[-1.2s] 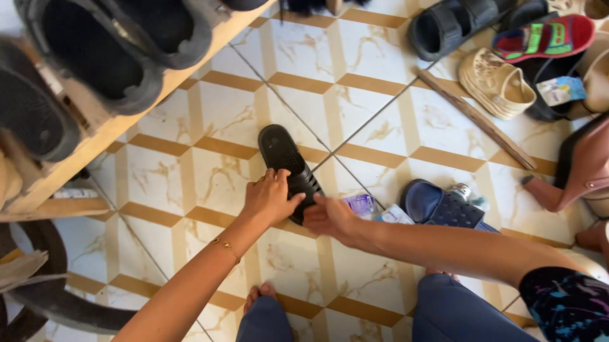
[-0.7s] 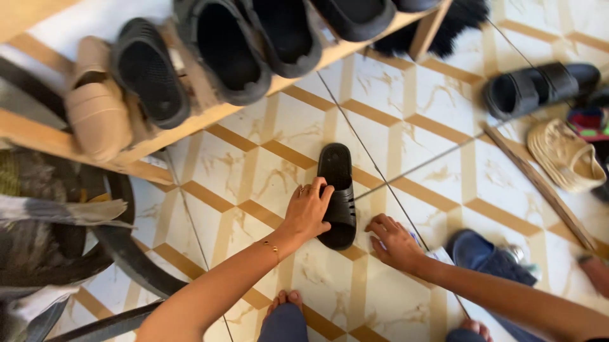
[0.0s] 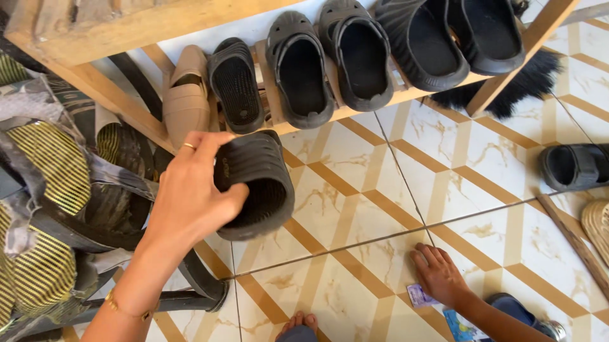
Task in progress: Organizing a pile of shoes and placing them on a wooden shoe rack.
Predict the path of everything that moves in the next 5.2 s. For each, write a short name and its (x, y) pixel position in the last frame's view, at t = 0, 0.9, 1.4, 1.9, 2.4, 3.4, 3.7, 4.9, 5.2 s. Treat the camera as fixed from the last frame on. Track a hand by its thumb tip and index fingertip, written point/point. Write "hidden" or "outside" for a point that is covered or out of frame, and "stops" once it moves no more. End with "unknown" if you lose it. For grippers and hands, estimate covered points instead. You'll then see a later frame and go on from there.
black slide sandal with ribbed strap: (251, 184) (233, 120) (234, 96) (230, 89) stops
left hand: (237, 186)/(230, 139) (219, 129)/(209, 91) (223, 107)/(210, 67) (220, 99)/(203, 58) (219, 101)/(205, 57) (311, 103)/(265, 64) (315, 123)/(295, 106) (313, 122)/(292, 106) (319, 122)/(297, 103)
right hand: (419, 270)/(411, 250) (410, 260)/(405, 246) (410, 257)/(404, 243) (410, 252)/(407, 240) (409, 253)/(405, 239) (413, 259)/(408, 243) stops

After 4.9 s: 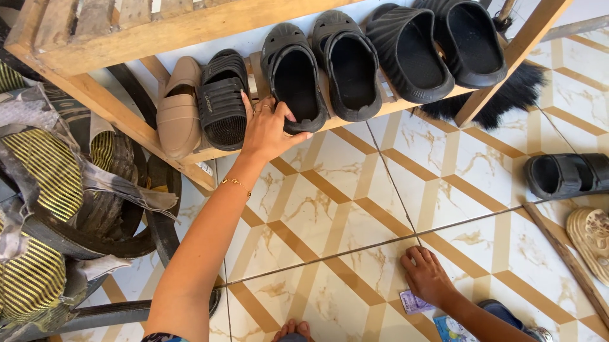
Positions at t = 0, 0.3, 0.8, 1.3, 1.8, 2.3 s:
left hand: (308, 137)/(289, 121) (314, 137)/(293, 119) (364, 176)/(357, 147) (395, 225)/(391, 222) (369, 187)/(361, 183) (361, 207)/(356, 199)
right hand: (408, 273)/(402, 258) (409, 275)/(403, 259) (407, 270)/(411, 268) (427, 245)/(428, 244) (458, 265)/(459, 255) (454, 248)/(456, 243)

